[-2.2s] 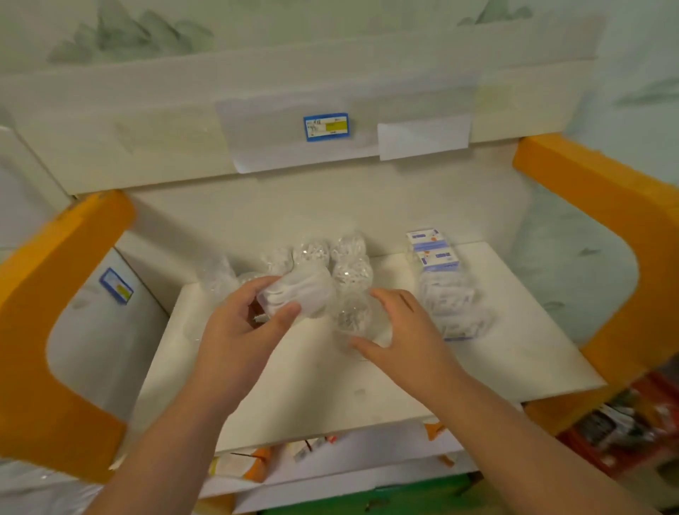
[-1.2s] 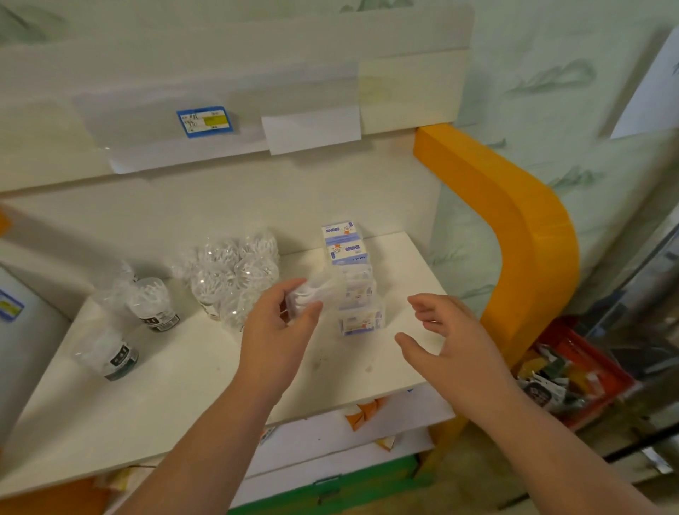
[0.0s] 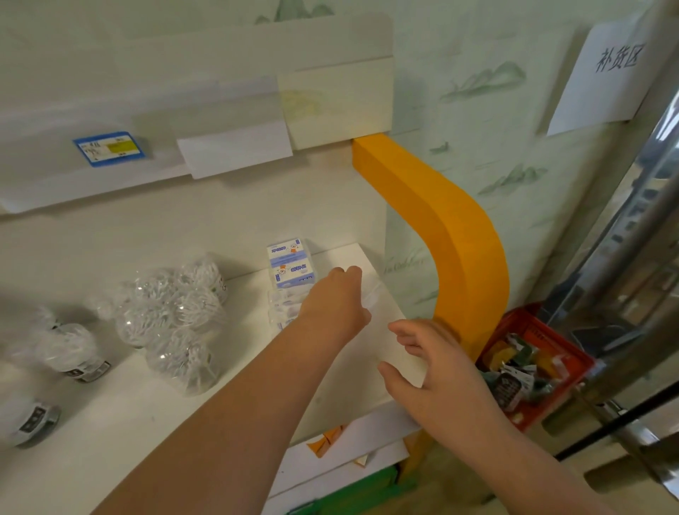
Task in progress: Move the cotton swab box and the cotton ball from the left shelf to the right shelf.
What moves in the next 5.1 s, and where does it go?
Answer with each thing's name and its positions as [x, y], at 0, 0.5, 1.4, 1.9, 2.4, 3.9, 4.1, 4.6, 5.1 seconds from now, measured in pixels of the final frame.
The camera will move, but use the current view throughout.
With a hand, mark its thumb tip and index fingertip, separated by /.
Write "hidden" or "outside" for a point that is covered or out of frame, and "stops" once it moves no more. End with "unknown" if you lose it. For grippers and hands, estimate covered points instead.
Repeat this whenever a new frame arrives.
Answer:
left hand: [366, 306]/[356, 279] [279, 257]/[268, 226] unknown
right hand: [380, 366]/[384, 322] [334, 342]/[339, 300] outside unknown

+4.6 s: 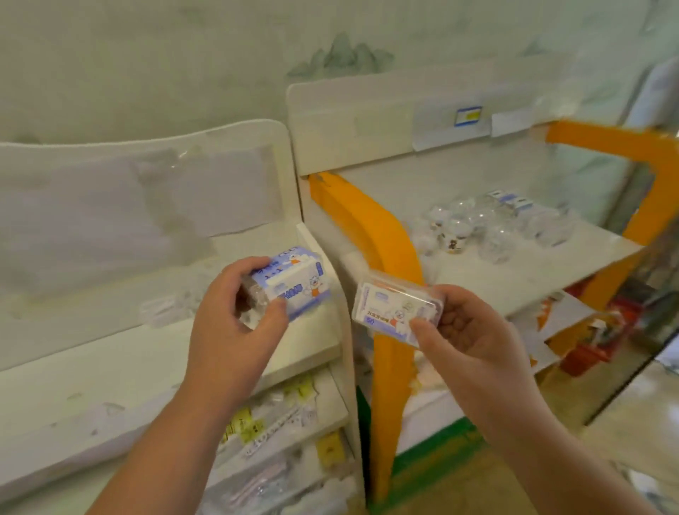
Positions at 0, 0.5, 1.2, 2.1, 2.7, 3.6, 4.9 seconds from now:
blue and white cotton swab box: [286, 285] [580, 285] [584, 205] [561, 176] [536, 192] [532, 195] [532, 195]
flat clear box with label: [396, 310] outside outside [636, 211] [620, 211] [613, 214] hidden
left hand: [279, 307]/[277, 267] [611, 305]/[599, 257] [591, 213]/[591, 185] [573, 179]/[565, 167] [546, 191]/[533, 184] [557, 181]/[549, 170] [469, 338]/[430, 302]
right hand: [412, 323]/[415, 307] outside outside [636, 222]/[641, 218] [620, 227]/[621, 220] [609, 226]/[601, 209] [512, 256]/[501, 227]

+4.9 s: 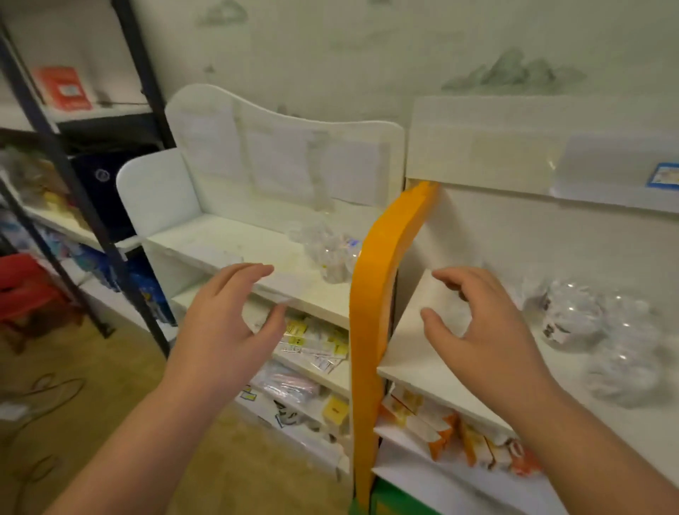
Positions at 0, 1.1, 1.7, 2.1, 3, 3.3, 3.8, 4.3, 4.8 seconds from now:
clear plastic box of white picks: [301, 234] [301, 234] [301, 234] [301, 236] [270, 212] [269, 201] [277, 234] [364, 347] [499, 345]
round-topped clear cotton swab jar: hidden [315, 237] [315, 237] [315, 237] [303, 224] [299, 208] [299, 277] outside [579, 505]
left hand: [283, 303]/[275, 261] [226, 224]/[228, 203] [278, 226]/[288, 211] [286, 234]/[298, 227] [265, 214]/[267, 199] [263, 204]/[265, 187] [270, 241]/[272, 217] [354, 362]/[366, 325] [495, 360]/[503, 320]
right hand: [424, 310]/[428, 274] [276, 236]/[282, 219] [295, 228]/[300, 212] [298, 227]/[304, 215] [286, 219]/[301, 202] [279, 202]/[299, 184] [264, 273]/[297, 237] [329, 506]/[404, 467] [537, 486]/[606, 448]

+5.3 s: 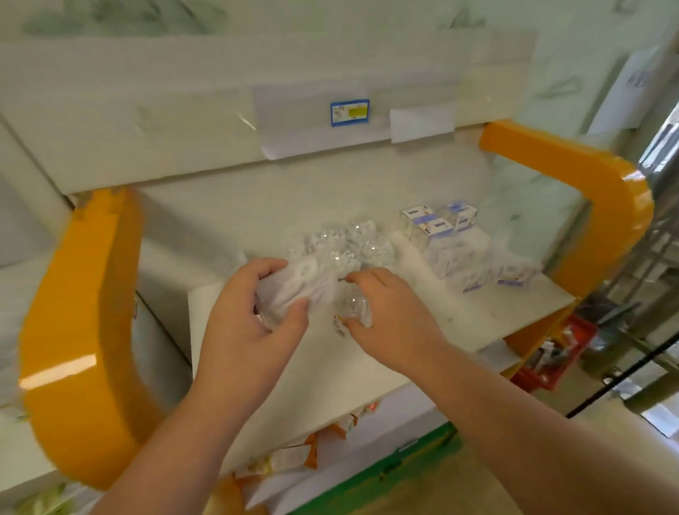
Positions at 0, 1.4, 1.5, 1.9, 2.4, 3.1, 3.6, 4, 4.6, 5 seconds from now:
clear plastic box of white picks: [296, 288] [478, 294] [476, 292] [474, 287] stops
round-topped clear cotton swab jar: [353, 309] [337, 300] stops
left hand: [307, 302]/[291, 268] [486, 306]/[483, 284] [484, 304]/[480, 282] [487, 298]/[466, 270] [344, 331]/[306, 293] unknown
right hand: [343, 317]/[346, 276] [559, 273]/[554, 241] [556, 272]/[551, 240] [542, 262]/[533, 233] [427, 264]/[414, 233] outside outside outside outside outside

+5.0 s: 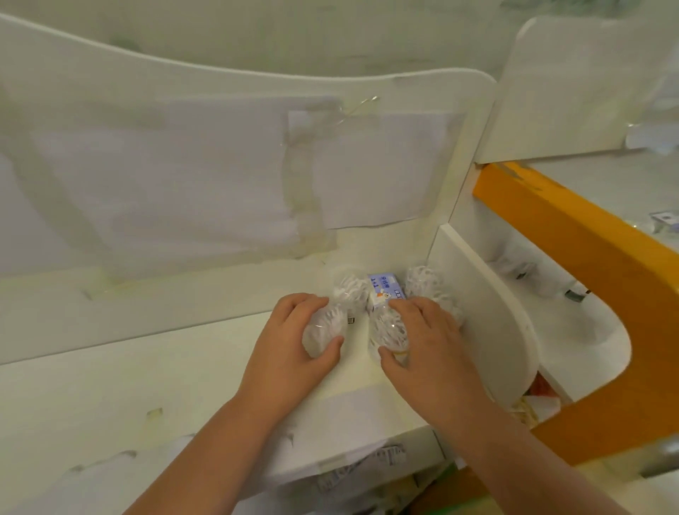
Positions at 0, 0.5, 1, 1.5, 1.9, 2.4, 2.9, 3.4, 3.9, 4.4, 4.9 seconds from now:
small clear cotton swab jar: [325, 329] [311, 320] [483, 391] outside outside outside [630, 307] [637, 308] stops
round-topped clear cotton swab jar: [389, 332] [397, 335] [644, 486] outside outside outside outside outside outside stops
left hand: [340, 342]/[330, 301] [328, 337]/[313, 293] [534, 442]/[513, 368] outside outside outside [656, 319]/[638, 292] outside/[676, 287] outside outside outside
right hand: [382, 351]/[389, 303] [384, 355]/[404, 298] outside outside outside outside outside outside outside outside outside

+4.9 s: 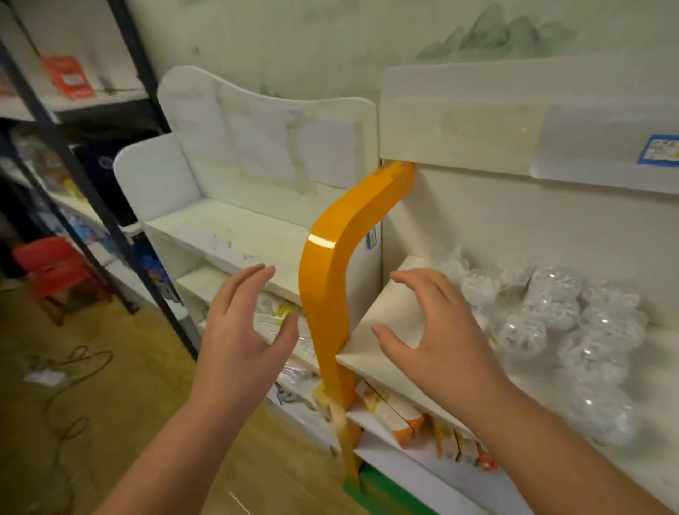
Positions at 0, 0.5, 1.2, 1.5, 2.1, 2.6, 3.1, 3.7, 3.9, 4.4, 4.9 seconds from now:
small clear cotton swab jar: [314, 230] [314, 230] [314, 230] [314, 230] [319, 229] [303, 223] [289, 212] [267, 207] [258, 210] [233, 267] [291, 354]
blue and white cotton swab box: [328, 233] [328, 233] [328, 233] [328, 233] [328, 233] [326, 231] [329, 237] [306, 228] [286, 227] [255, 338] outside
left hand: [297, 313]/[274, 264] [168, 288]/[161, 248] [201, 219]/[198, 190] [243, 213]/[245, 189] [309, 234]/[319, 214] [295, 226]/[303, 206] [282, 214]/[289, 195] [261, 210]/[265, 188] [251, 214]/[255, 190] [219, 283]/[225, 247] [272, 378]/[294, 328]
right hand: [376, 325]/[388, 274] [222, 280]/[238, 242] [247, 228]/[261, 204] [272, 229]/[285, 208] [291, 231]/[303, 210] [292, 228]/[314, 217] [299, 228]/[319, 222] [280, 225]/[291, 210] [256, 222]/[265, 203] [199, 335]/[206, 309] outside

